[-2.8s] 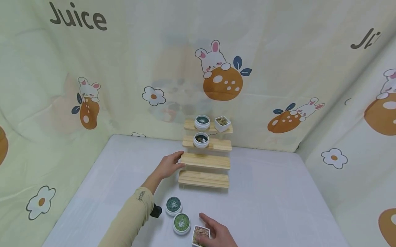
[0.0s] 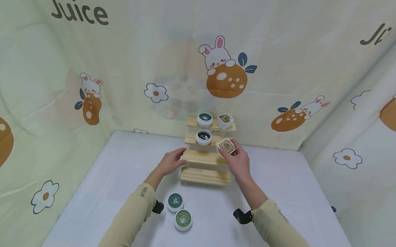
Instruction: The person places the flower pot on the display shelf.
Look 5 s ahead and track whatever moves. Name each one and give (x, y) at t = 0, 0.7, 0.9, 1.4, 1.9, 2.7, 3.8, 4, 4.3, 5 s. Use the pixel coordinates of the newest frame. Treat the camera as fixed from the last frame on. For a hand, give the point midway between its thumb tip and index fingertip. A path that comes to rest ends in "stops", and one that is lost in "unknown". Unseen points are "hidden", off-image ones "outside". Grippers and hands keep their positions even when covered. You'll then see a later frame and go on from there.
square white pot with tan pebbles: (226, 147) (224, 139) stops
right hand: (231, 143) (228, 135) (227, 134) (226, 134) (226, 135) (230, 137) (223, 152) (219, 156) (214, 165) (203, 190)

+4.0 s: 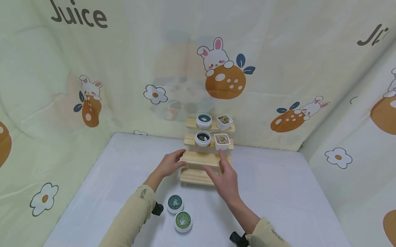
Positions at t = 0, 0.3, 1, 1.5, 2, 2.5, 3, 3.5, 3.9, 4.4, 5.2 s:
round white pot with light green top: (183, 222) (183, 222) (183, 222) (183, 222) (183, 222) (182, 221) (183, 221) (186, 218) (192, 204) (199, 183) (202, 163)
right hand: (218, 157) (213, 166) (202, 192) (195, 208) (192, 213) (189, 214) (189, 213) (192, 210) (198, 197) (206, 177) (209, 159)

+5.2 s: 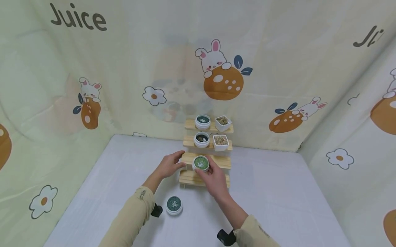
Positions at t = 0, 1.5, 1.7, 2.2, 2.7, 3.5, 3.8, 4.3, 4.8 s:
right hand: (208, 160) (205, 155) (207, 156) (206, 159) (203, 166) (191, 183) (188, 189) (186, 196) (184, 197)

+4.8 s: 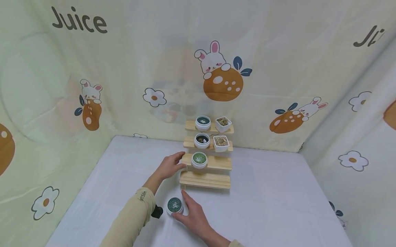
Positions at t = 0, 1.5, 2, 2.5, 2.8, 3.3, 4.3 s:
round white pot with dark teal top: (174, 207) (175, 206) (179, 202) (190, 193) (199, 185) (208, 177) (219, 163)
right hand: (184, 198) (182, 200) (185, 197) (196, 188) (205, 180) (215, 173) (225, 160)

